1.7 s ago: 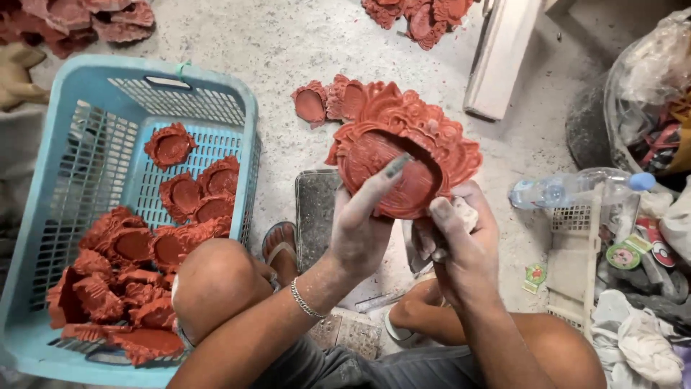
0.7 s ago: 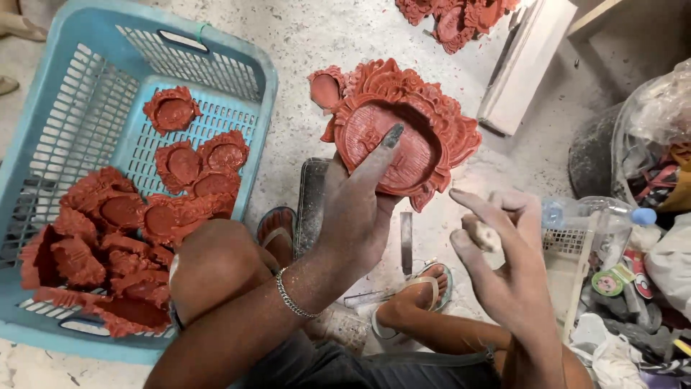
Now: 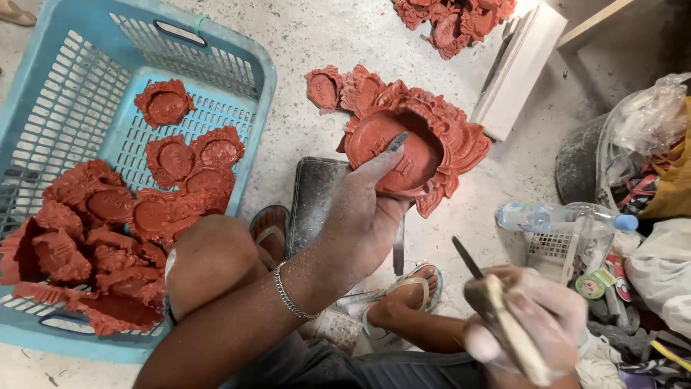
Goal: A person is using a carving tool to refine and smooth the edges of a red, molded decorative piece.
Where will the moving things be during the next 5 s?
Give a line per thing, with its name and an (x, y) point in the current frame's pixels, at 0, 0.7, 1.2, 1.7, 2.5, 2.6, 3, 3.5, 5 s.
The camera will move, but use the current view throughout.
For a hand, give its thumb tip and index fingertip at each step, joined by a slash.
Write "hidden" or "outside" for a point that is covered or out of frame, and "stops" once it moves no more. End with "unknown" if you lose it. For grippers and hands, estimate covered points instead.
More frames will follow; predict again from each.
large red ornate molded piece: (412, 145) (406, 147) (411, 147) (410, 144) (418, 141) (416, 141) (419, 146) (443, 162) (451, 187)
carving knife with whitish handle: (503, 316) (454, 309) (451, 294) (446, 281) (485, 214) (490, 211) (506, 215) (542, 234) (473, 263)
left hand: (400, 148)/(397, 136) (394, 149)/(395, 141) (396, 149)/(402, 143) (395, 148)/(403, 138) (407, 147)/(401, 124) (406, 149)/(401, 126) (407, 152)/(405, 135) (427, 164)/(427, 147) (471, 162)/(425, 92)
right hand: (487, 294)/(502, 262) (441, 288)/(450, 280) (427, 285)/(449, 278) (415, 270)/(437, 260) (513, 216)/(502, 210) (509, 218)/(505, 205) (546, 210)/(520, 194) (566, 235)/(574, 219) (484, 220)/(473, 229)

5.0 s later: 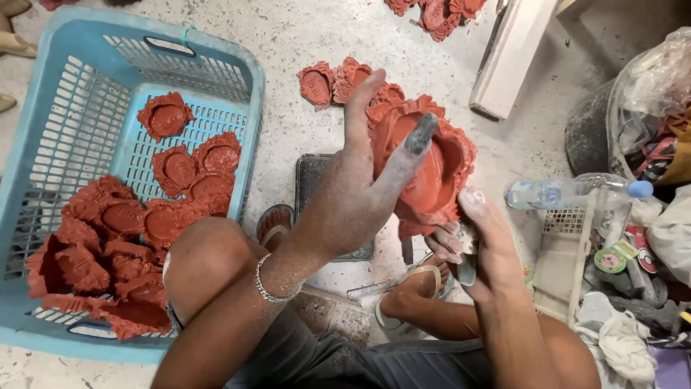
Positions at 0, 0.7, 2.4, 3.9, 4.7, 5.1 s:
large red ornate molded piece: (423, 164) (386, 202) (392, 237) (404, 187) (414, 179) (423, 180)
carving knife with whitish handle: (458, 240) (410, 279) (538, 288) hidden (548, 231) (483, 239)
left hand: (425, 134)/(384, 71) (340, 149)/(366, 184) (413, 161)/(385, 196) (430, 217)/(405, 237) (408, 192)/(391, 220) (404, 184)/(389, 212)
right hand: (464, 196)/(456, 206) (418, 229)/(405, 258) (547, 278)/(560, 288) unknown

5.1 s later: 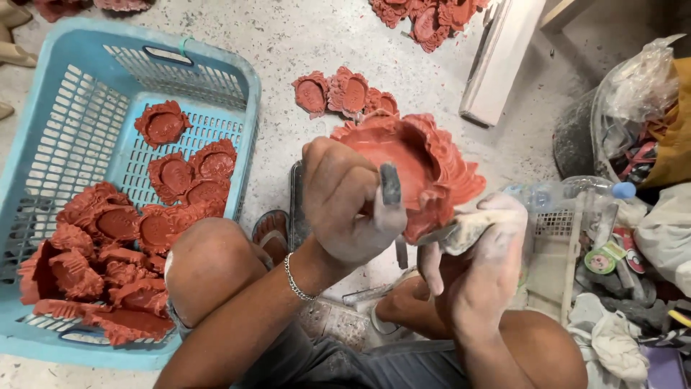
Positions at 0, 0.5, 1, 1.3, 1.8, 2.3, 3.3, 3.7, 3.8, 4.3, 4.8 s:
large red ornate molded piece: (408, 173) (392, 158) (384, 160) (397, 158) (399, 152) (403, 148) (411, 174) (425, 171) stops
carving knife with whitish handle: (466, 229) (513, 208) (511, 320) (478, 301) (454, 295) (450, 249) (490, 221) (525, 214) (519, 219) (521, 227) (514, 233)
left hand: (391, 177)/(377, 203) (379, 178)/(366, 202) (389, 165)/(380, 195) (400, 155)/(384, 181) (395, 150)/(380, 174) (399, 154)/(381, 179) (410, 146)/(383, 170) (444, 179)/(410, 172) (440, 181)/(410, 170) (423, 186)/(415, 171) (420, 186)/(415, 174)
right hand: (525, 221)/(497, 210) (549, 206)/(523, 199) (497, 300)/(506, 256) (449, 286)/(489, 286) (424, 279)/(441, 259) (426, 250)/(440, 235) (459, 229)/(472, 208) (502, 218)/(489, 196) (504, 218)/(499, 187) (514, 249)/(548, 221) (497, 243)/(522, 214)

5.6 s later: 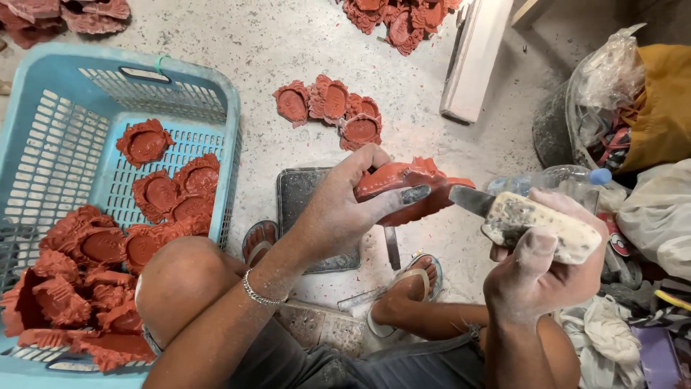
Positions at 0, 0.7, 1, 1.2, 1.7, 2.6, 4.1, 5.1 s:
large red ornate molded piece: (410, 188) (403, 179) (401, 180) (408, 166) (403, 169) (415, 192) (402, 201) (412, 223)
carving knife with whitish handle: (529, 224) (521, 195) (524, 194) (565, 196) (494, 227) (470, 234) (535, 196) (531, 211)
left hand: (408, 191)/(389, 185) (401, 195)/(385, 185) (401, 197)/(388, 186) (388, 191)/(395, 196) (361, 206)/(397, 218) (411, 221)/(419, 236) (404, 228)/(404, 189) (408, 247)/(419, 211)
right hand: (551, 232)/(553, 203) (554, 188)/(531, 174) (559, 188)/(530, 172) (598, 192)/(557, 172) (539, 201)/(495, 207) (473, 192)/(468, 207) (520, 194)/(519, 179) (588, 197)/(532, 191)

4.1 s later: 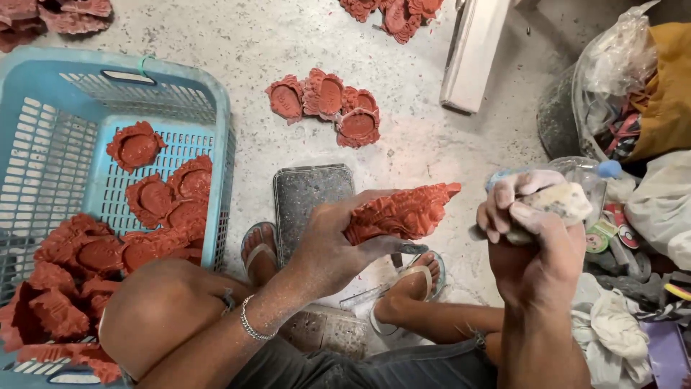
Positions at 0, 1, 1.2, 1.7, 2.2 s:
large red ornate molded piece: (399, 213) (410, 239) (409, 253) (411, 249) (393, 224)
carving knife with whitish handle: (543, 211) (538, 225) (532, 223) (514, 224) (524, 203)
left hand: (402, 242)/(401, 200) (407, 264)/(417, 227) (410, 277)/(422, 236) (408, 275)/(420, 237) (404, 251)/(396, 206)
right hand: (526, 209)/(525, 191) (602, 213)/(539, 202) (589, 195)/(545, 197) (575, 188)/(539, 197) (557, 175)/(508, 186)

